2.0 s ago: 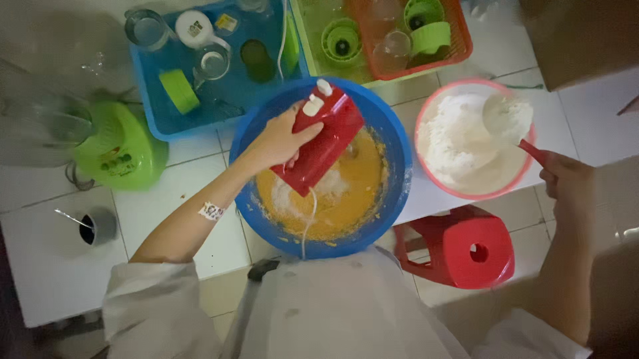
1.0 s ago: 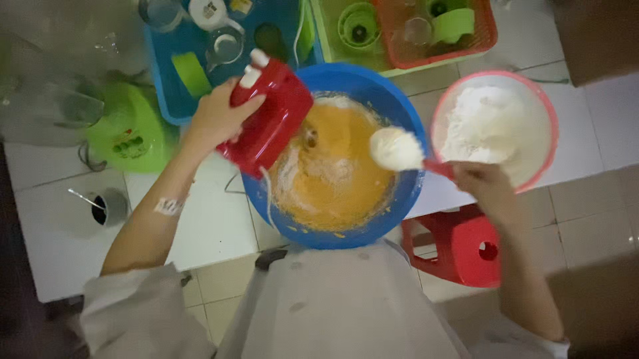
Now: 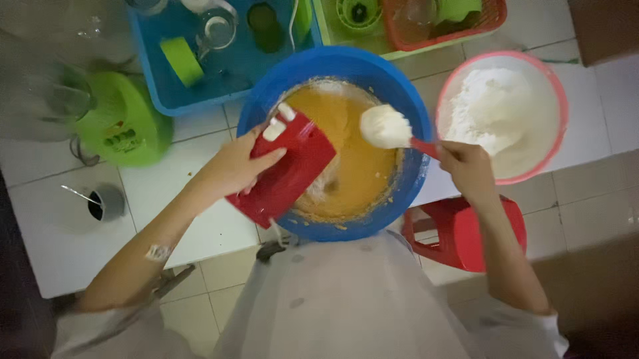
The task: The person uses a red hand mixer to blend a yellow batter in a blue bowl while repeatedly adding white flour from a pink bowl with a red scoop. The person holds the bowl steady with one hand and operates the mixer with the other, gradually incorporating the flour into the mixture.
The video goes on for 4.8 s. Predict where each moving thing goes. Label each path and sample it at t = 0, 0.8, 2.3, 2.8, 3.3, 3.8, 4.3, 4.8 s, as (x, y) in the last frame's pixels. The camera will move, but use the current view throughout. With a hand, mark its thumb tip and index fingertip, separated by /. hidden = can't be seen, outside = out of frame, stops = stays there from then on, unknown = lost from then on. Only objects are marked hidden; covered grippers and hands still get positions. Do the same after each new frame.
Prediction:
red hand mixer: (283, 167) (298, 88) (263, 114) (337, 122) (278, 178) (252, 122) (313, 100) (310, 159)
red plastic scoop: (403, 138) (380, 169) (385, 95) (526, 107) (549, 97) (501, 111) (468, 130) (497, 131)
left hand: (285, 147)/(269, 129) (290, 64)/(285, 53) (256, 101)/(239, 88) (332, 104)/(328, 89) (285, 164)/(270, 150) (242, 102)/(237, 107) (311, 78)/(301, 80) (311, 143)/(302, 146)
right hand: (435, 144)/(433, 142) (408, 182)/(401, 177) (406, 117)/(400, 116) (549, 148)/(530, 141) (574, 130)/(566, 118) (526, 118)/(515, 114) (492, 132)/(488, 130) (523, 150)/(514, 143)

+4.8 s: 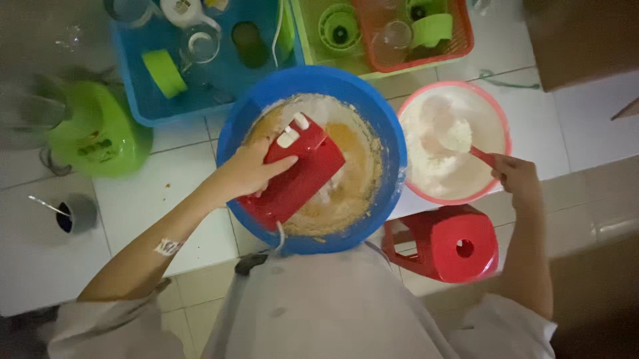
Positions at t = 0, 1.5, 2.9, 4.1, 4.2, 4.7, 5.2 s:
red hand mixer: (293, 172) (307, 126) (300, 106) (223, 147) (227, 136) (292, 114) (309, 144)
red plastic scoop: (469, 148) (383, 182) (376, 167) (343, 129) (346, 126) (405, 137) (414, 143)
left hand: (294, 157)/(285, 160) (303, 111)/(293, 91) (295, 89)/(279, 69) (217, 132)/(192, 115) (219, 118)/(193, 105) (280, 97)/(272, 80) (304, 129)/(295, 103)
right hand: (493, 166)/(485, 159) (422, 190)/(407, 189) (403, 177)/(395, 175) (362, 143)/(358, 140) (370, 148)/(367, 145) (436, 170)/(425, 161) (437, 179)/(433, 165)

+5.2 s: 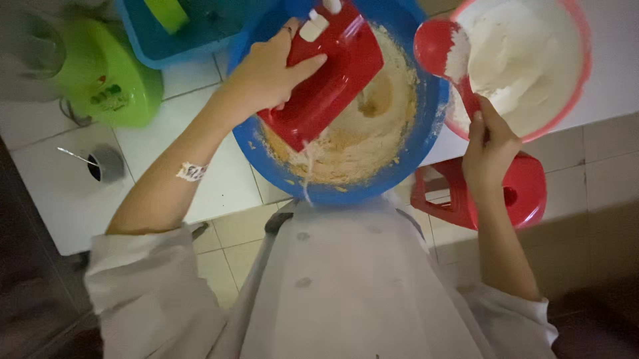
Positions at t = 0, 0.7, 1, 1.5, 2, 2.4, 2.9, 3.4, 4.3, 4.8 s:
red hand mixer: (323, 76) (250, 83) (279, 45) (348, 68) (295, 140) (275, 106) (375, 59) (381, 140) (333, 62) (360, 167)
red plastic scoop: (455, 70) (533, 67) (577, 91) (549, 87) (539, 92) stops
left hand: (315, 56)/(303, 22) (249, 64)/(211, 47) (266, 20)/(243, 21) (348, 46)/(321, 19) (292, 125)/(260, 104) (264, 126)/(232, 109) (173, 142)/(194, 122) (233, 145)/(246, 140) (239, 142)/(249, 143) (226, 142)/(240, 143)
right hand: (481, 114)/(478, 96) (555, 120)/(556, 102) (596, 126)/(594, 115) (569, 97)/(575, 104) (334, 173)/(312, 157) (246, 97)/(262, 100) (359, 47)/(375, 51) (396, 149)/(417, 71) (346, 68)/outside (372, 177)/(378, 105)

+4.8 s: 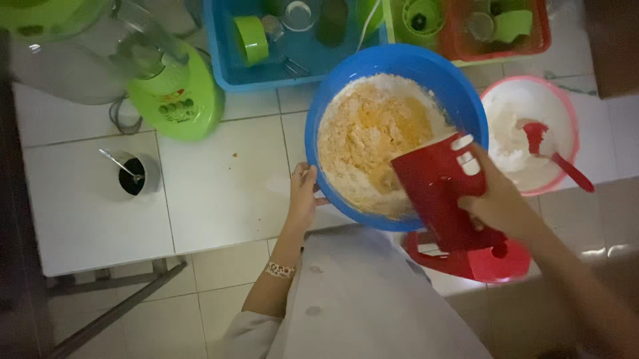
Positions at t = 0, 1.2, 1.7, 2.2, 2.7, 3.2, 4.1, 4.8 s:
red hand mixer: (446, 193) (428, 187) (426, 103) (444, 181) (401, 100) (457, 137) (388, 120) (412, 200)
right hand: (463, 202)/(465, 145) (444, 196)/(445, 138) (443, 110)/(449, 56) (467, 185)/(465, 133) (420, 107)/(420, 54) (474, 136)/(481, 90) (395, 136)/(405, 76) (426, 230)/(415, 185)

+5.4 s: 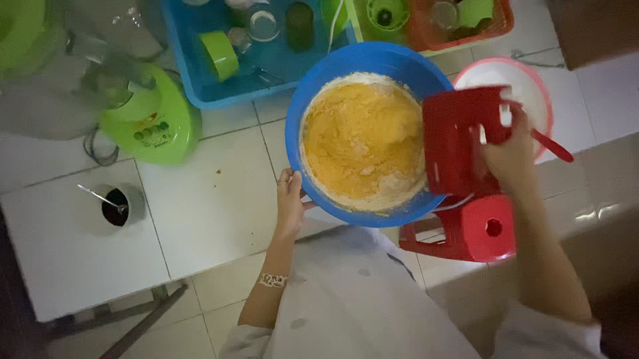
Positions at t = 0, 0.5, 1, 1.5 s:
red hand mixer: (465, 142) (406, 100) (384, 181) (415, 185)
right hand: (474, 129)/(505, 107) (420, 106)/(424, 81) (394, 193)/(388, 138) (436, 193)/(440, 148)

